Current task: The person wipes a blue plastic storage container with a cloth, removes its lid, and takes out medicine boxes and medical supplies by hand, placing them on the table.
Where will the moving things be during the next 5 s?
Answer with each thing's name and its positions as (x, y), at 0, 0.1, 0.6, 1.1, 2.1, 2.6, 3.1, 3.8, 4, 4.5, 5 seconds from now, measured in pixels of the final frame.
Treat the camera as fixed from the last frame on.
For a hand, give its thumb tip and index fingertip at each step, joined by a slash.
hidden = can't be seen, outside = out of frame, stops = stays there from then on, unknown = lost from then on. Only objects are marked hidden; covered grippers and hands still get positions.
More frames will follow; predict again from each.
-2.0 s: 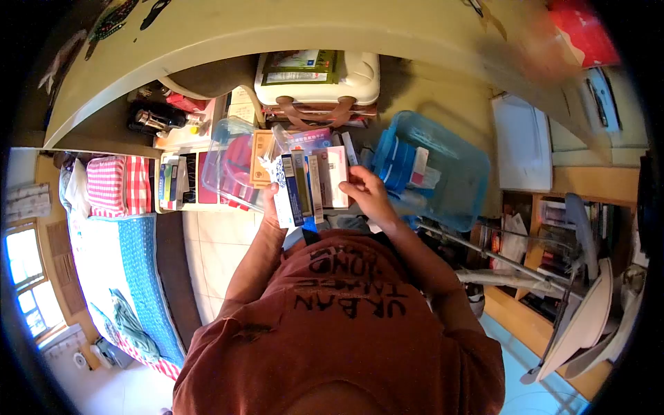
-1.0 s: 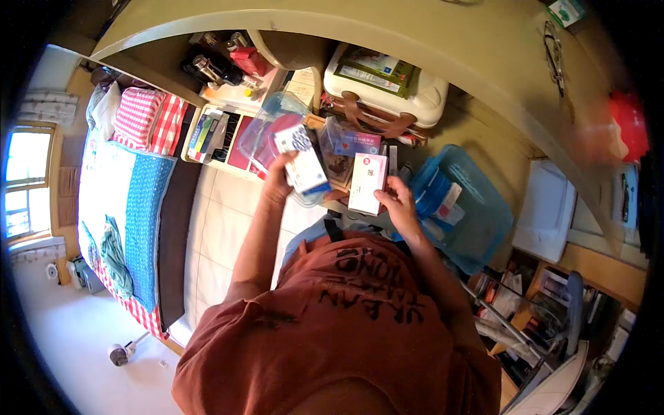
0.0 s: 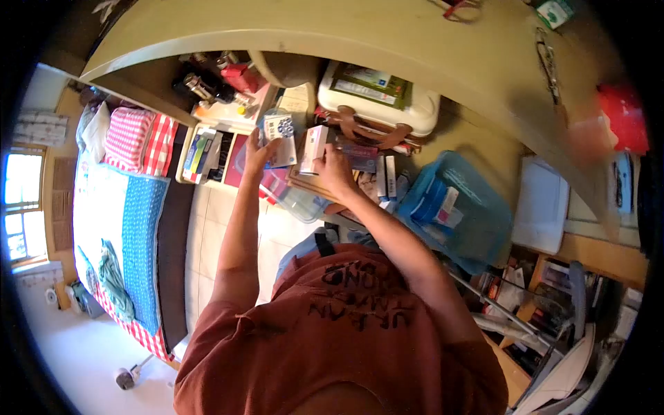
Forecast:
white eye drop box with pink edge: (447, 205) (447, 205) (447, 205) (458, 205) (431, 157) (424, 166) (410, 171) (398, 175) (397, 176) (395, 179) (392, 182)
left hand: (275, 140)/(260, 126) (279, 145)/(267, 129) (352, 181)/(353, 156) (387, 197)/(397, 179) (423, 183)/(420, 144) (400, 168)/(406, 137) (390, 162)/(396, 140) (356, 144)/(386, 145) (356, 142)/(385, 147) (352, 142)/(382, 148) (350, 143)/(380, 151)
right hand: (317, 159)/(324, 149) (323, 161)/(326, 146) (467, 213)/(470, 211) (460, 209)/(456, 210) (426, 198)/(444, 172) (442, 187)/(457, 155) (432, 188)/(457, 148) (420, 192)/(429, 160) (419, 192)/(428, 160) (415, 196)/(426, 164) (416, 198)/(423, 168)

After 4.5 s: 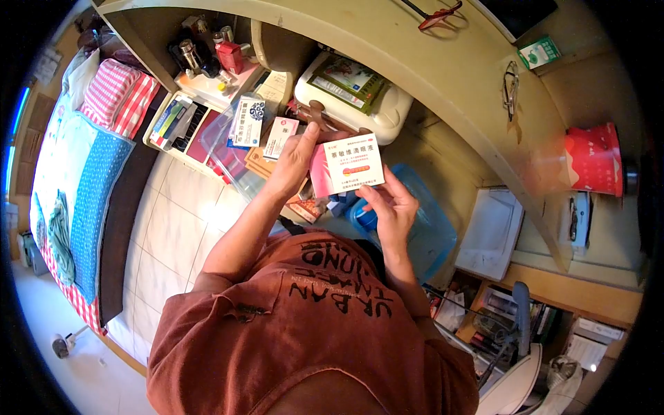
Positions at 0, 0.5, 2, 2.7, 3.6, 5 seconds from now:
white eye drop box with pink edge: (348, 166) (344, 167) (366, 166) (367, 178) (360, 171) (382, 199)
left hand: (315, 124)/(342, 138) (314, 123)/(340, 140) (359, 197)/(354, 130) (358, 196)/(354, 148) (361, 197)/(354, 144) (360, 219)/(354, 178)
right hand: (364, 186)/(379, 160) (364, 188)/(376, 163) (376, 187)/(392, 160) (387, 179)/(392, 158) (385, 190)/(375, 171) (370, 212)/(377, 191)

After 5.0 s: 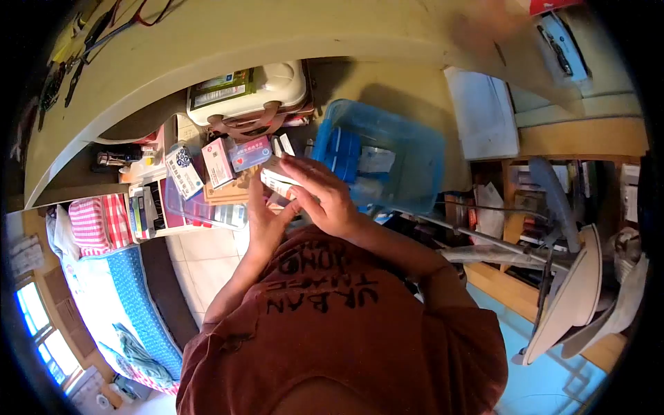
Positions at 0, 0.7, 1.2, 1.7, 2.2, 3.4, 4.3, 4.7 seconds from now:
white eye drop box with pink edge: (280, 181) (291, 221) (285, 221) (286, 223) (223, 161) stops
blue and white gauze packet: (376, 160) (376, 160) (376, 160) (376, 160) (376, 160) (349, 162) (268, 173) (271, 189)
left hand: (300, 197)/(268, 165) (262, 206)/(268, 199) (254, 212)/(259, 200) (257, 214)/(260, 208) (207, 149)/(211, 138) (328, 163)/(336, 155) (248, 185)/(253, 167) (252, 200)/(257, 183)
right hand: (295, 190)/(286, 166) (288, 199)/(282, 191) (274, 193)/(270, 195) (272, 201)/(268, 195) (404, 158)/(408, 148) (363, 157)/(355, 150) (375, 162)/(379, 151) (362, 161)/(364, 156)

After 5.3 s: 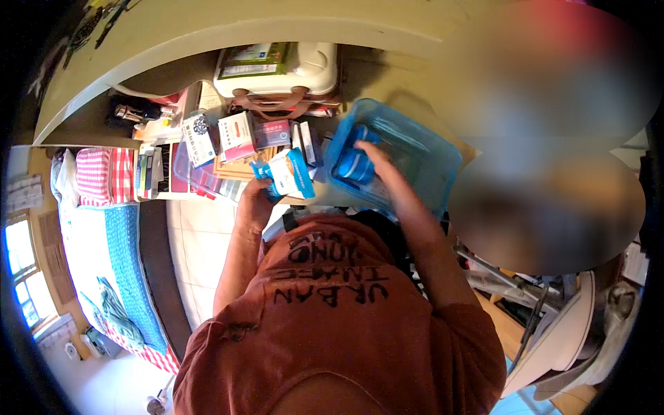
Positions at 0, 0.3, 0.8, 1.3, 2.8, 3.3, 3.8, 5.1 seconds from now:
blue and white gauze packet: (285, 174) (281, 177) (236, 168) (234, 130) stops
blue oval plastic case: (358, 156) (389, 148) (275, 145) (273, 140) (275, 150) stops
thin white stick: hidden hidden hidden hidden (386, 139) (386, 143) (387, 148) (217, 176)
left hand: (266, 181)/(277, 167) (258, 184)/(267, 174) (222, 181)/(225, 175) (234, 150)/(238, 149) unknown
right hand: (353, 143)/(357, 140) (406, 144)/(397, 142) (283, 135)/(288, 120) (285, 127)/(292, 107) unknown

